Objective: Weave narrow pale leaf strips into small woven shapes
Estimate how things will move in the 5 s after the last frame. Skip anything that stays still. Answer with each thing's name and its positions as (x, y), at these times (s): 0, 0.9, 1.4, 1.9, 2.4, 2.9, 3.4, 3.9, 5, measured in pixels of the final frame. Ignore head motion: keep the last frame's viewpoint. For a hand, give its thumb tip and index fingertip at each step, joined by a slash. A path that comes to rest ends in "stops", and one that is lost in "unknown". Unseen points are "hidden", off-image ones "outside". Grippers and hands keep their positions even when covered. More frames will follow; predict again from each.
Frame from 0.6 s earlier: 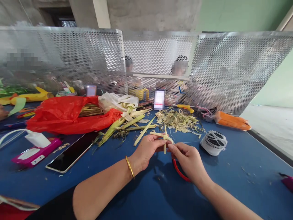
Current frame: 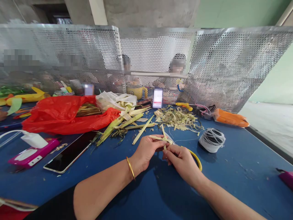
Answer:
cross-shaped woven leaf piece: (164, 139) (165, 142) (165, 143) (166, 146) (168, 158) (168, 153) (166, 150) (164, 139) (164, 143)
left hand: (171, 143)/(170, 140) (169, 144)/(168, 146) (170, 144)/(168, 144) (171, 141)/(168, 150) (176, 152)/(168, 161) (172, 142)/(169, 155) (173, 147)/(165, 154) (165, 136)/(166, 141) (169, 145)/(167, 145)
right hand: (163, 150)/(165, 162) (165, 148)/(167, 158) (165, 150)/(170, 161) (170, 139)/(172, 144) (166, 145)/(167, 148) (174, 134)/(171, 143) (168, 143)/(172, 150) (170, 138)/(166, 140) (168, 145)/(168, 151)

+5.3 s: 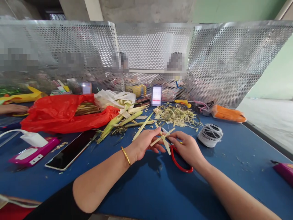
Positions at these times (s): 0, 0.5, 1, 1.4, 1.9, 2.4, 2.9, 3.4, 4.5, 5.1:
cross-shaped woven leaf piece: (163, 137) (162, 138) (166, 149) (166, 154) (162, 145) (159, 140) (162, 140) (158, 140) (161, 146) (161, 146)
left hand: (161, 127)/(167, 136) (165, 138)/(165, 137) (171, 145)/(168, 154) (172, 151)/(170, 157) (170, 145)/(166, 147) (160, 124)/(166, 141) (167, 139)/(167, 141) (165, 139)/(162, 139) (129, 114)/(128, 114) (138, 119)/(139, 119)
right hand: (170, 137)/(168, 140) (161, 146)/(167, 157) (166, 141)/(168, 143) (170, 137)/(172, 144) (170, 139)/(171, 145) (164, 147)/(159, 141) (169, 137)/(167, 136) (169, 140)/(165, 141) stops

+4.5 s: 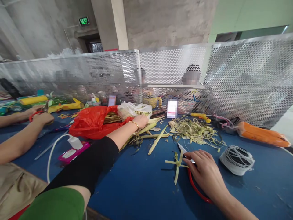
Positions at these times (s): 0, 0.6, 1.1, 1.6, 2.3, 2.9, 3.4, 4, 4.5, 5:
wide pale husk leaf: hidden (143, 116) (151, 111) (172, 130) (168, 129) (173, 126) (164, 139) (172, 162) (171, 160) (176, 153)
left hand: (145, 126)/(145, 126) (153, 131)/(154, 132) (151, 105)/(151, 105) (171, 120)/(173, 119) (165, 115)/(165, 116) (161, 114)/(161, 115) (168, 119)/(164, 121) (183, 141)/(181, 140) (181, 141)/(180, 138) (183, 135)/(181, 139)
right hand: (185, 158)/(184, 158) (184, 159)/(184, 160) (184, 158)/(184, 159) (184, 142)/(183, 136) (176, 142)/(177, 148) (188, 134)/(193, 145) (183, 139)/(182, 147) (183, 138)/(185, 146) (180, 140)/(183, 145) (184, 138)/(185, 141)

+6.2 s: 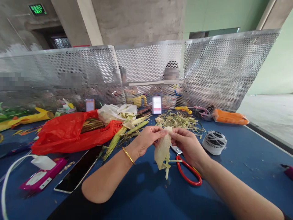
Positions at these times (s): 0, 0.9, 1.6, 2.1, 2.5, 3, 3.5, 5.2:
wide pale husk leaf: (163, 149) (161, 147) (163, 149) (159, 153) (162, 155) (160, 145) (159, 145) (138, 123)
left hand: (170, 133)/(167, 137) (170, 131)/(168, 134) (169, 133)/(168, 137) (170, 133)/(169, 137) (171, 134)/(169, 137) (164, 126)/(162, 131) (164, 125)/(163, 130) (143, 114)/(141, 118)
right hand: (169, 133)/(171, 136) (166, 134)/(171, 137) (168, 134)/(170, 136) (167, 133)/(170, 137) (171, 134)/(173, 139) (174, 132)/(175, 136) (169, 132)/(169, 130) (203, 112)/(200, 119)

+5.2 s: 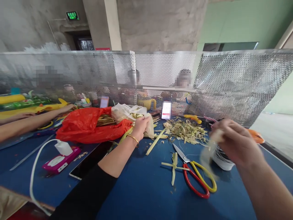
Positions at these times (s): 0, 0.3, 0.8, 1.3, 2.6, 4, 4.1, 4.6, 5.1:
wide pale husk leaf: (149, 125) (165, 133) (168, 139) (169, 142) (169, 138) (182, 132) (182, 130) (183, 126) (179, 157)
left hand: (156, 117)/(153, 120) (170, 123)/(167, 128) (174, 129)/(171, 135) (178, 131)/(176, 135) (175, 127)/(169, 133) (172, 135)/(167, 137) (170, 134)/(166, 135) (167, 131)/(161, 134) (177, 131)/(176, 138)
right hand: (218, 124)/(213, 130) (185, 128)/(185, 127) (172, 132)/(175, 137) (175, 133)/(176, 140) (177, 132)/(177, 137) (196, 126)/(192, 124) (199, 125)/(195, 123) (204, 123)/(202, 122) (182, 132)/(185, 136)

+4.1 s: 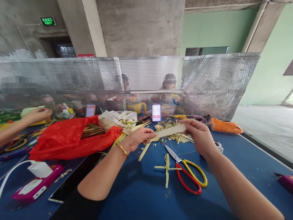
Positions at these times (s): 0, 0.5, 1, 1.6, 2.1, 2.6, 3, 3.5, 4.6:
wide pale husk leaf: (170, 131) (171, 127) (169, 158) (164, 160) (163, 161) (167, 157) (151, 142) (133, 129) (156, 149)
thin pale husk strip: hidden hidden hidden hidden hidden hidden (169, 159) (198, 169) hidden
left hand: (159, 136)/(156, 137) (156, 133)/(151, 137) (165, 132)/(165, 139) (167, 135)/(166, 138) (169, 137)/(167, 142) (168, 133)/(165, 140) (148, 121)/(148, 126) (132, 119)/(131, 125) (166, 138)/(166, 141)
right hand: (185, 124)/(181, 122) (189, 121)/(188, 121) (170, 133)/(173, 136) (167, 137)/(168, 137) (169, 136)/(170, 141) (171, 135)/(171, 139) (168, 156)/(174, 162) (198, 129)/(188, 139) (185, 162)/(182, 156)

